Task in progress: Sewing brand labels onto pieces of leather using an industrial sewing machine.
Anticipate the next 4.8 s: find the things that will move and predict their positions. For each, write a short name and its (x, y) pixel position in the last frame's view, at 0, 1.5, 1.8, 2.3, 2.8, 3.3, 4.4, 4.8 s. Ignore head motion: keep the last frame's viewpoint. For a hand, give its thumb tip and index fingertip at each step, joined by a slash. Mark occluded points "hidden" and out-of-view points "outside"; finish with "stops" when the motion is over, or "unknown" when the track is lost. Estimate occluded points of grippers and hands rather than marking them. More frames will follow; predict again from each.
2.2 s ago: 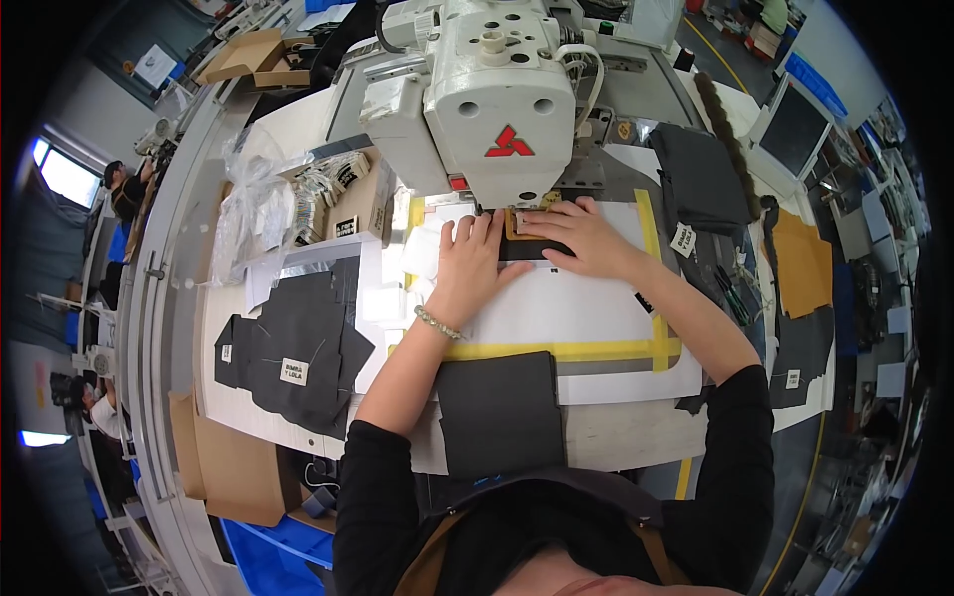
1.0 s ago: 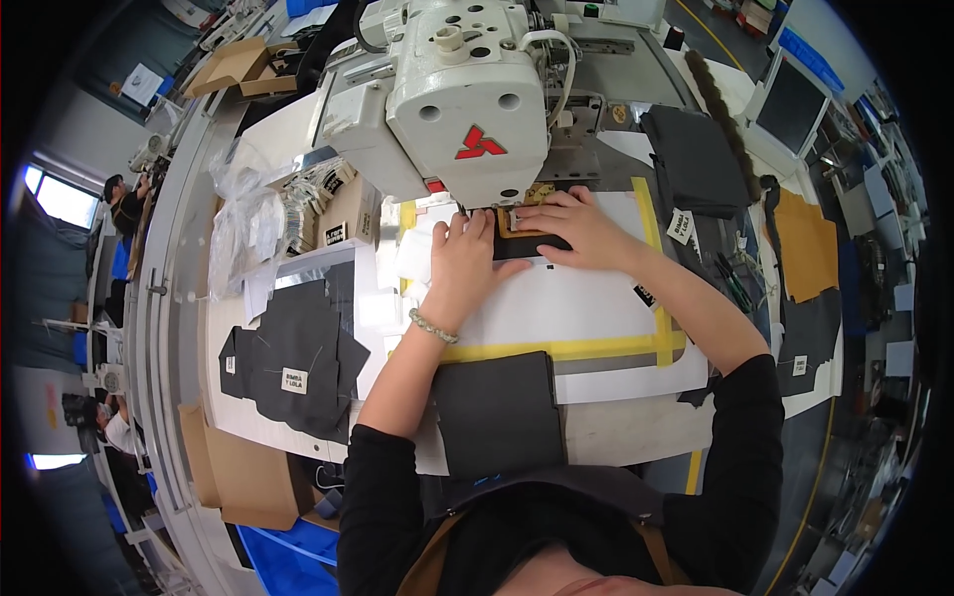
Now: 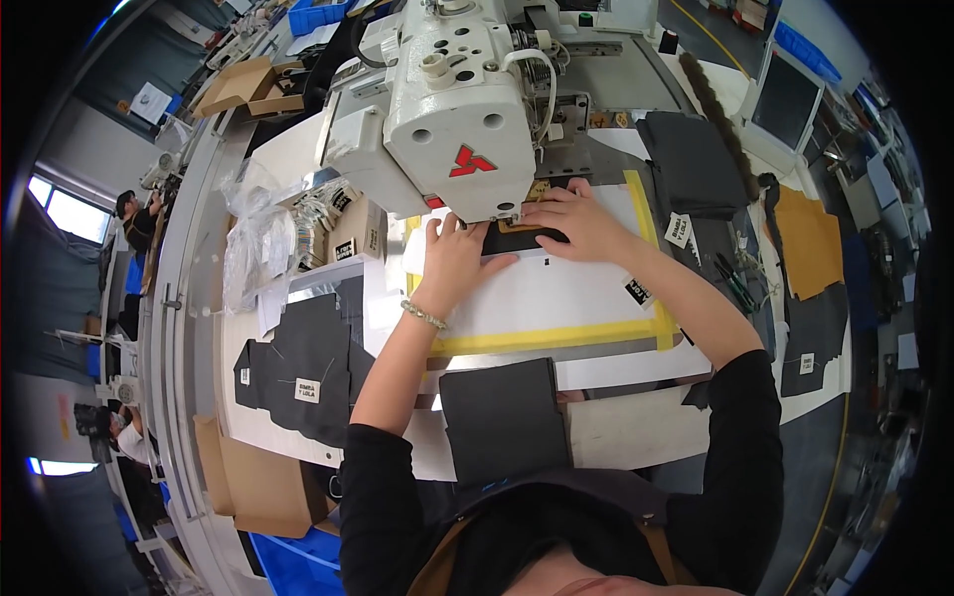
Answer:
left hand: (514, 259)/(483, 218) (495, 269)/(496, 243) (495, 258)/(504, 241) (489, 257)/(496, 241) (477, 259)/(505, 238) (486, 252)/(504, 236) (476, 242)/(503, 225) (477, 241)/(502, 226)
right hand: (542, 240)/(528, 222) (545, 275)/(528, 248) (548, 276)/(533, 250) (546, 276)/(533, 250) (546, 280)/(533, 253) (545, 279)/(532, 251) (554, 245)/(549, 233) (552, 244)/(541, 236)

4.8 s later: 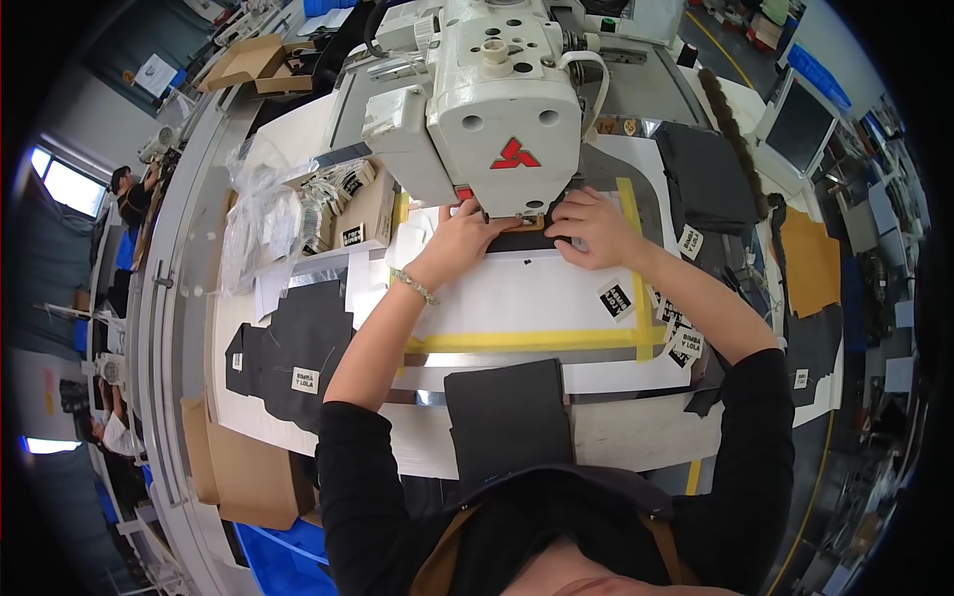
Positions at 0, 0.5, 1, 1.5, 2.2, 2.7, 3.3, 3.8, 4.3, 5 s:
black leather piece with sewn label: (522, 231) (525, 226) (546, 229) (541, 224) (542, 309) (542, 311) (526, 350) (525, 349) (531, 362) (487, 319)
thread snips: (735, 286) (735, 286) (735, 286) (735, 286) (735, 286) (733, 292) (670, 253) (557, 271) (554, 264) (744, 256)
left hand: (488, 235)/(515, 222) (482, 243)/(486, 222) (503, 264)/(507, 256) (502, 259)/(503, 257) (523, 389)/(543, 373) (524, 378)/(541, 365) (556, 412)/(572, 397) (554, 409)/(573, 395) (549, 418)/(569, 402) (461, 297)/(455, 286)
right hand: (565, 245)/(556, 235) (570, 245)/(567, 238) (589, 258)/(588, 246) (589, 249)/(582, 236) (634, 344)/(632, 330) (736, 304)/(744, 287) (678, 265)/(674, 230) (582, 269)/(553, 254) (573, 267)/(555, 251) (750, 258)/(753, 244)

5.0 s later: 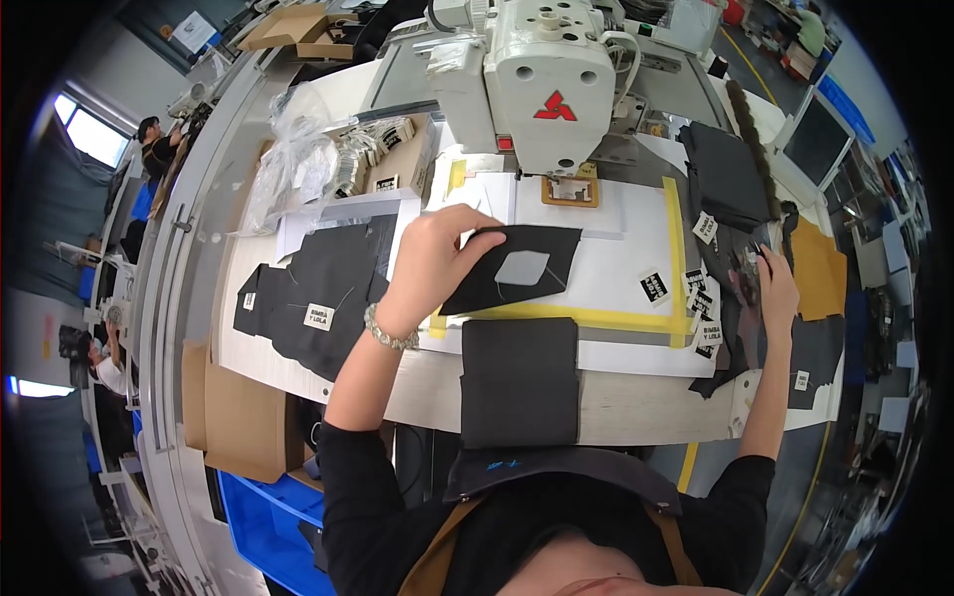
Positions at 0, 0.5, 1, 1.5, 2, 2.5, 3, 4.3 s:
black leather piece with sewn label: (514, 268) (319, 255) (332, 289) stops
thread snips: (757, 256) (762, 266) (759, 266) (757, 266) (758, 266) (756, 265) (760, 269) (757, 281)
white backing patch: hidden hidden (425, 263) (437, 259) (437, 260) (430, 258) (424, 261) (539, 338)
left hand: (495, 238)/(490, 228) (267, 302)/(267, 290) (289, 320)/(289, 302) (425, 255)/(426, 239) (428, 263)/(424, 249) (430, 267)/(431, 245) (423, 268)/(426, 245) (523, 345)/(528, 311)
right hand: (763, 259)/(766, 247) (769, 271)/(770, 257) (760, 275)/(765, 259) (763, 275)/(764, 261) (764, 275)/(764, 264) (763, 276)/(764, 264) (771, 277)/(772, 266) (542, 339)/(557, 354)

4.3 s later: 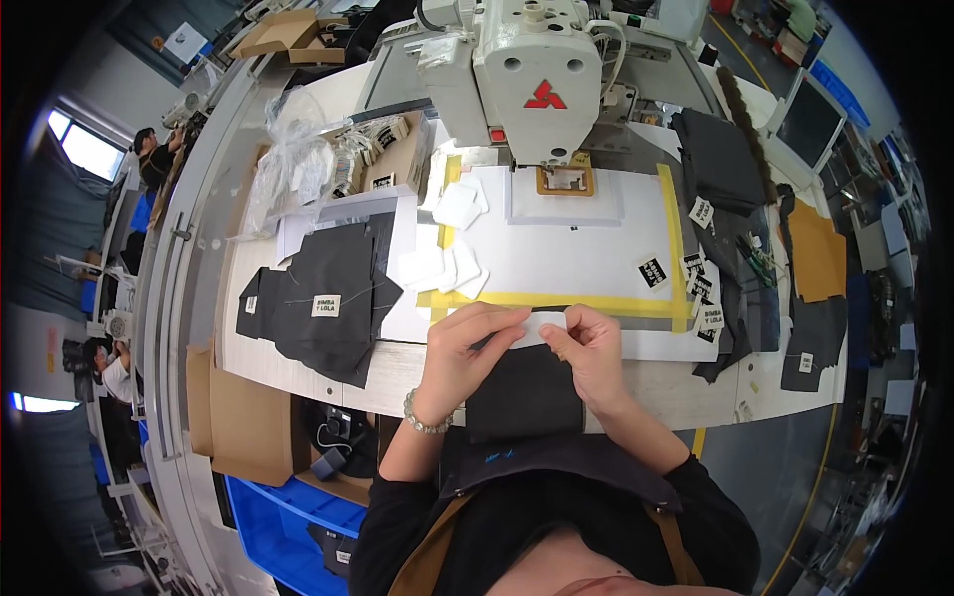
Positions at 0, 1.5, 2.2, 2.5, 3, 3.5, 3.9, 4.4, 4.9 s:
white backing patch: (537, 328) (564, 217) (562, 193) (565, 184) stops
left hand: (520, 335)/(524, 301) (540, 226)/(545, 218) (555, 236)/(562, 213) (572, 242)/(572, 207) (590, 233)/(577, 187) (588, 235)/(576, 191) (588, 236)/(575, 191) (586, 235)/(573, 193) (570, 224)/(571, 195)
right hand: (540, 328)/(555, 343) (598, 252)/(595, 233) (584, 242)/(578, 211) (582, 241)/(576, 210) (586, 242)/(576, 209) (582, 244)/(576, 211) (582, 244)/(576, 210) (583, 242)/(577, 210) (589, 238)/(584, 209)

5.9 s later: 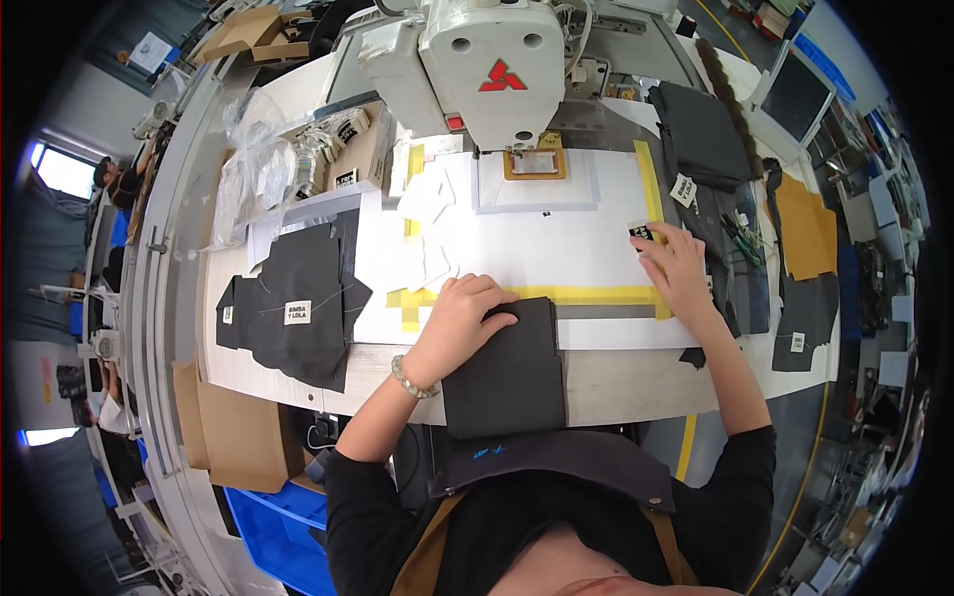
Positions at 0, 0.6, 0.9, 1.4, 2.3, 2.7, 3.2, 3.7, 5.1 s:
plain black leather piece: (504, 367) (504, 367) (506, 367) (505, 367) (505, 366) (538, 333) (627, 185) (620, 188) (537, 174)
left hand: (509, 320)/(512, 300) (511, 320)/(515, 300) (512, 322)/(518, 298) (511, 322)/(517, 297) (517, 333)/(523, 324) (545, 325)/(563, 328) (595, 244)/(608, 204) (565, 228)/(577, 214) (488, 218)/(503, 196)
right hand: (645, 265)/(637, 244) (608, 295)/(592, 283) (580, 324)/(560, 308) (577, 329)/(557, 307) (578, 361)/(552, 344) (572, 373)/(561, 362) (652, 214)/(653, 180) (648, 225)/(651, 175) (595, 227)/(583, 204)

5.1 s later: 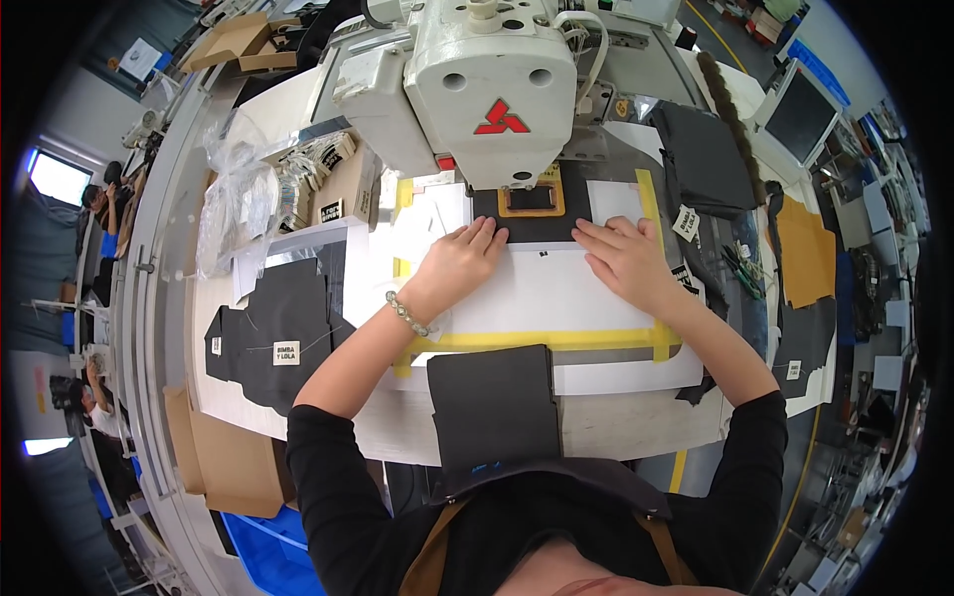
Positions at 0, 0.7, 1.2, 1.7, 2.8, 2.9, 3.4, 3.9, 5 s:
cream and black brand label: (686, 222) (686, 222) (686, 222) (686, 222) (686, 222) (686, 222) (686, 222) (686, 222) (543, 278)
left hand: (481, 252)/(497, 230) (485, 268)/(480, 236) (477, 265)/(472, 244) (469, 258)/(472, 243) (471, 272)/(484, 243) (472, 273)/(484, 242) (470, 272)/(483, 242) (464, 272)/(482, 242) (524, 282)/(531, 261)
right hand: (593, 262)/(581, 237) (596, 268)/(584, 239) (597, 271)/(583, 240) (598, 274)/(579, 240) (593, 275)/(583, 241) (593, 278)/(582, 240) (593, 278)/(581, 241) (686, 230)/(672, 195) (559, 287)/(554, 256)

